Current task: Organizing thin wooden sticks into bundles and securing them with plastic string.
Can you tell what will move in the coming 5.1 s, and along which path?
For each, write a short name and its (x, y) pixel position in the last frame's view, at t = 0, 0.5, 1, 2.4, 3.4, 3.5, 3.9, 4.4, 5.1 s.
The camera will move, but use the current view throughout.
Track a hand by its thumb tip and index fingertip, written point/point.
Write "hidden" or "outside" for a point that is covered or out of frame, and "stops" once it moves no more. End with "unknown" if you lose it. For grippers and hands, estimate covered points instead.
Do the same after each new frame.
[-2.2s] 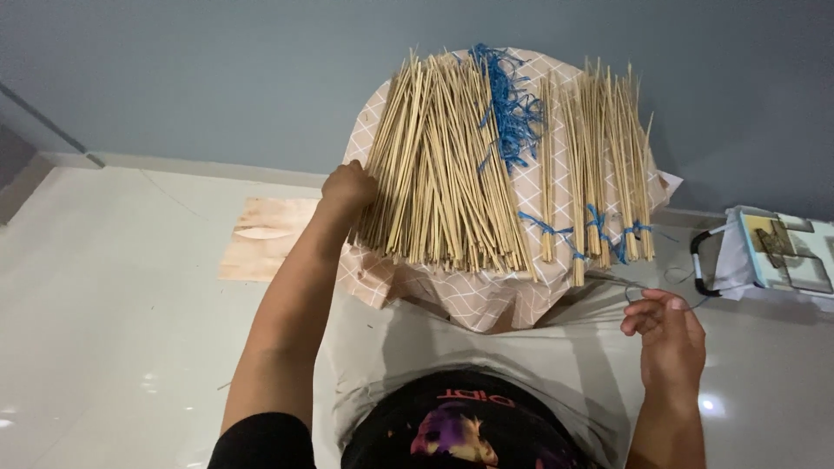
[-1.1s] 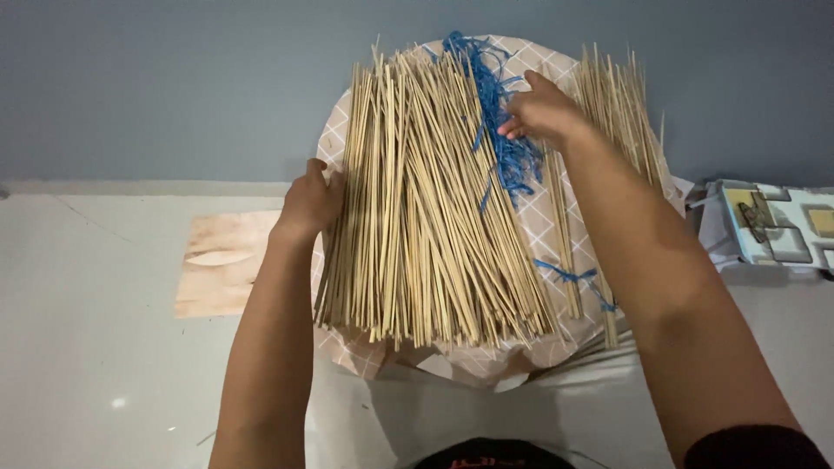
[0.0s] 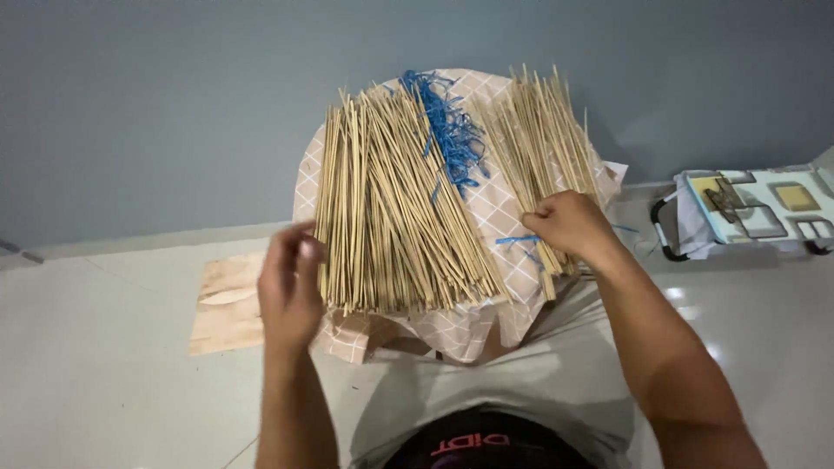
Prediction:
bunch of thin wooden sticks: (516, 182) (498, 165) (599, 179) (595, 128) hidden hidden hidden hidden hidden
blue plastic string: (525, 240) (483, 284) (494, 300) (554, 462) (450, 283) (458, 243) (475, 127) hidden hidden
bunch of thin wooden sticks: (525, 188) (525, 188) (525, 188) (525, 188) (525, 188) (525, 188) (536, 185) (532, 197) (482, 179)
blue plastic string: (545, 264) (545, 264) (545, 264) (545, 264) (545, 264) (545, 264) (543, 259) (548, 253) (506, 280)
left hand: (309, 240)/(320, 225) (507, 299)/(499, 287) (494, 306)/(485, 298) (524, 451)/(525, 468) (441, 304)/(442, 298) (451, 269)/(449, 263) (467, 151)/(468, 121) (500, 210)/(494, 210) (509, 293)/(493, 263)
right hand: (530, 224)/(546, 235) (491, 260)/(499, 250) (508, 260)/(508, 251) (542, 174)/(536, 167) (499, 224)/(499, 211) (543, 224)/(538, 209) (542, 273)/(548, 259) (546, 267)/(545, 246) (503, 285)/(532, 276)

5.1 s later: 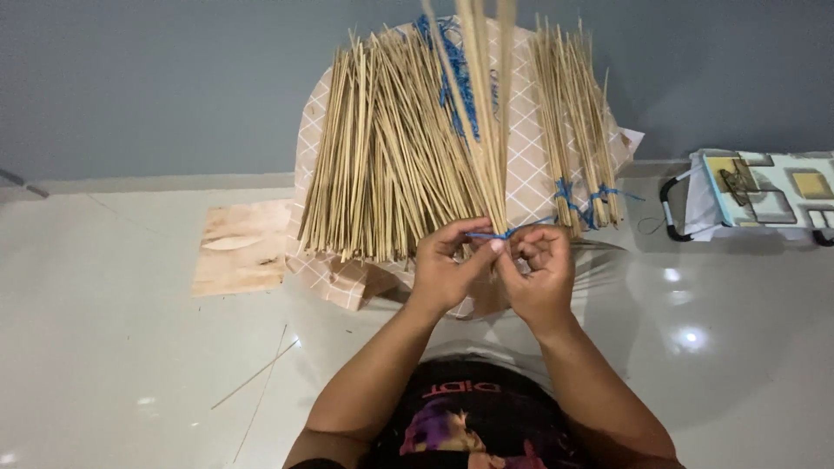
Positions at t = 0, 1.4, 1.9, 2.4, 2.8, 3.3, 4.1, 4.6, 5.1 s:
bunch of thin wooden sticks: (487, 130) (441, 125) (261, 148) (312, 96) (326, 148) (324, 153) (315, 164) hidden hidden
blue plastic string: (502, 234) (479, 265) (457, 291) (579, 269) (565, 272) (560, 272) (508, 108) (492, 85) hidden
left hand: (504, 252)/(491, 221) (447, 232)/(473, 197) (347, 203)/(379, 225) (310, 164)/(304, 166) (322, 178)/(311, 175) (330, 187)/(316, 179) (310, 157)/(310, 156) (315, 160)/(318, 169) (301, 154)/(306, 165)
right hand: (499, 245)/(529, 238) (477, 277)/(460, 255) (474, 305)/(481, 332) (594, 277)/(580, 304) (581, 281)/(569, 307) (574, 280)/(565, 308) (523, 113)/(521, 144) (485, 108)/(503, 101) (537, 100)/(548, 104)

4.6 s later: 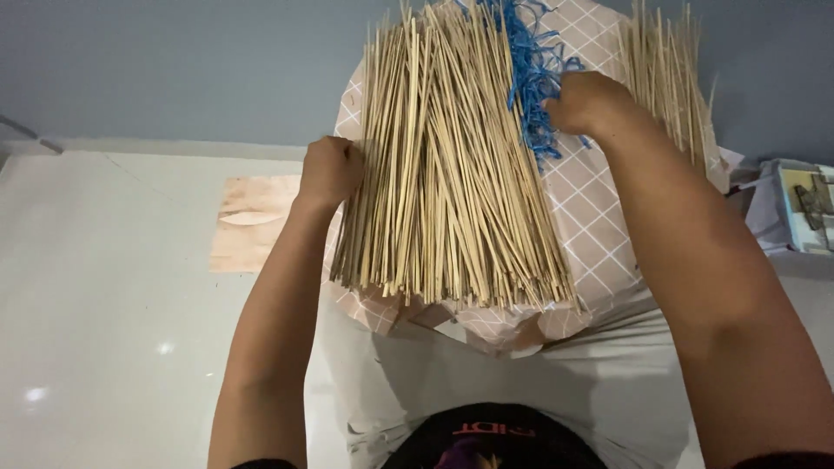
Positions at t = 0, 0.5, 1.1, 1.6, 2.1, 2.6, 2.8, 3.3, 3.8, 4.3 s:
bunch of thin wooden sticks: (640, 148) (640, 148) (631, 146) (668, 173) (687, 125) (740, 171) (745, 176) (811, 201) (758, 166) (754, 173)
blue plastic string: (646, 227) (646, 227) (634, 221) (701, 242) (627, 276) (600, 318) (596, 326) (598, 322) (587, 331) (584, 352)
left hand: (350, 154)/(352, 164) (334, 145)/(338, 158) (344, 139)/(342, 136) (492, 288)/(497, 273) (606, 317)/(585, 261) (574, 305)/(572, 273) (561, 293)/(566, 283) (568, 317)/(571, 301) (566, 330)/(560, 318) (554, 331)/(545, 320)
right hand: (551, 106)/(572, 99) (618, 103)/(628, 109) (619, 218)/(635, 214) (652, 234)/(658, 210) (607, 226)/(607, 198) (611, 250)/(602, 217) (605, 269)/(604, 217) (604, 265)/(610, 240) (581, 274)/(583, 264) (585, 282)/(591, 269)

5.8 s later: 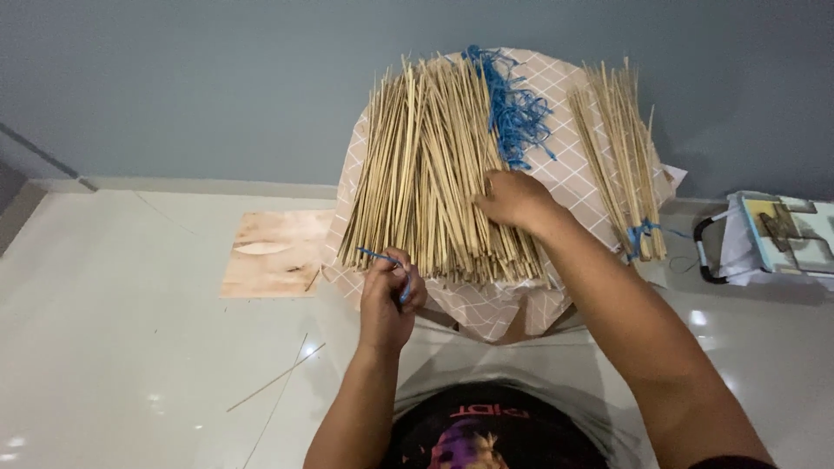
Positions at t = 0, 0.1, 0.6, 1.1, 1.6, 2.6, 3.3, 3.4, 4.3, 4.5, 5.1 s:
blue plastic string: (392, 267) (398, 267) (486, 176) (515, 116) hidden hidden hidden hidden hidden hidden hidden
bunch of thin wooden sticks: (598, 176) (598, 176) (598, 176) (633, 211) (586, 191) (622, 199) (592, 204) (600, 206) (579, 202) (567, 197) (463, 176)
blue plastic string: (628, 257) (628, 257) (620, 262) (612, 267) (567, 276) (559, 298) (552, 287) (554, 289) (552, 300) (534, 300) (521, 317)
left hand: (403, 273)/(402, 267) (409, 273)/(407, 267) (492, 184)/(490, 165) (515, 126)/(519, 102) (558, 294)/(553, 268) (540, 298)/(542, 292) (549, 301)/(554, 292) (543, 296)/(549, 296) (534, 301)/(545, 318) (511, 265)/(523, 248) (518, 289)/(530, 298)
right hand: (481, 201)/(491, 184) (490, 209)/(500, 189) (619, 292)/(631, 265) (614, 330)/(614, 309) (566, 329)/(586, 314) (544, 317)/(530, 331) (546, 317)/(531, 319) (545, 317)/(530, 323) (546, 331)/(533, 337) (536, 334)/(524, 343) (526, 327)/(511, 297)

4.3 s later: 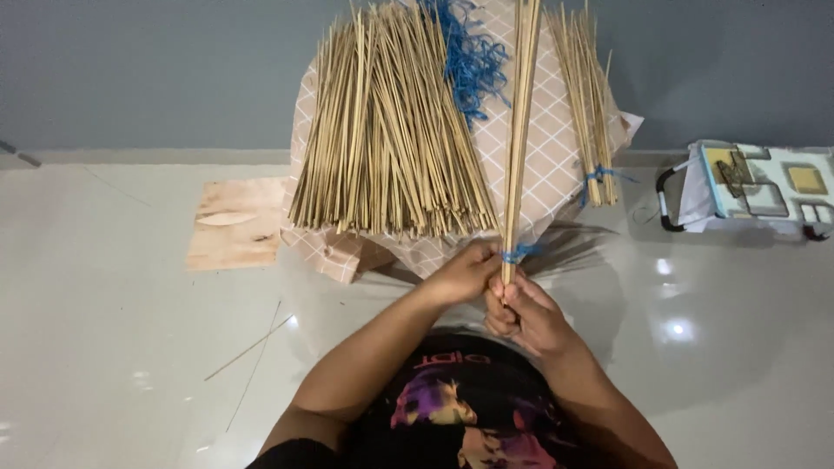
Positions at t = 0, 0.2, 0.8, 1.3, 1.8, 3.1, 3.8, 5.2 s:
bunch of thin wooden sticks: (519, 137) (504, 133) (392, 112) (220, 99) (374, 87) hidden hidden hidden
blue plastic string: (516, 254) (499, 254) (486, 272) (476, 315) (567, 295) (551, 240) hidden hidden
bunch of thin wooden sticks: (582, 113) (582, 113) (582, 113) (582, 113) (582, 113) (582, 113) (592, 108) (560, 147)
blue plastic string: (590, 179) (590, 179) (590, 179) (590, 179) (590, 179) (590, 179) (600, 183) (542, 234)
left hand: (499, 256)/(511, 273) (475, 220)/(489, 203) (477, 242)/(491, 251) (365, 184)/(383, 190) (357, 145)/(351, 138) (369, 344)/(374, 346) (407, 299)/(412, 311) (461, 314)/(467, 313)
right hand: (511, 284)/(499, 292) (501, 288)/(490, 298) (492, 282)/(478, 253) (488, 318)/(480, 326) (550, 274)/(541, 286) (545, 231)/(542, 245) (596, 124)/(603, 94) (563, 239)/(549, 226)

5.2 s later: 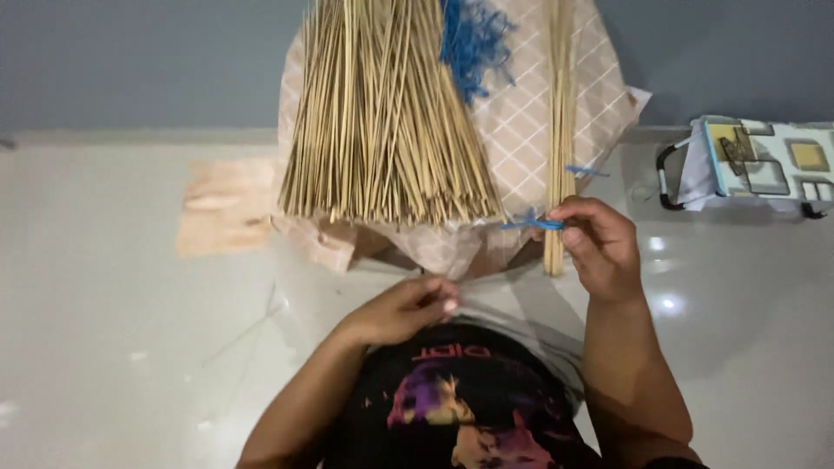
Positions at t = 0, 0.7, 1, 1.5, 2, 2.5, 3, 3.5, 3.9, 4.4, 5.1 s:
bunch of thin wooden sticks: (558, 130) (483, 141) (456, 135) (510, 124) (529, 127) (515, 127) (533, 128) (518, 128) (638, 138) (659, 67) (449, 73)
blue plastic string: (538, 223) (470, 252) (462, 260) (475, 248) (480, 250) (474, 249) (491, 253) (476, 255) (485, 279) (477, 336) (483, 337)
left hand: (453, 307)/(460, 305) (483, 275)/(475, 244) (489, 279)/(480, 252) (486, 280)/(480, 236) (487, 283)/(481, 235) (480, 274)/(482, 254) (486, 286)/(483, 232) (476, 283)/(478, 242) (487, 294)/(490, 278) (481, 330)/(469, 328) (481, 339)/(475, 334)
right hand: (560, 230)/(545, 216) (477, 261)/(474, 235) (482, 258)/(471, 253) (500, 252)/(495, 241) (503, 257)/(497, 260) (487, 258)/(484, 255) (512, 226)/(494, 261) (602, 220)/(556, 207) (530, 236)/(510, 198) (607, 90)/(598, 89) (449, 102)/(460, 70)

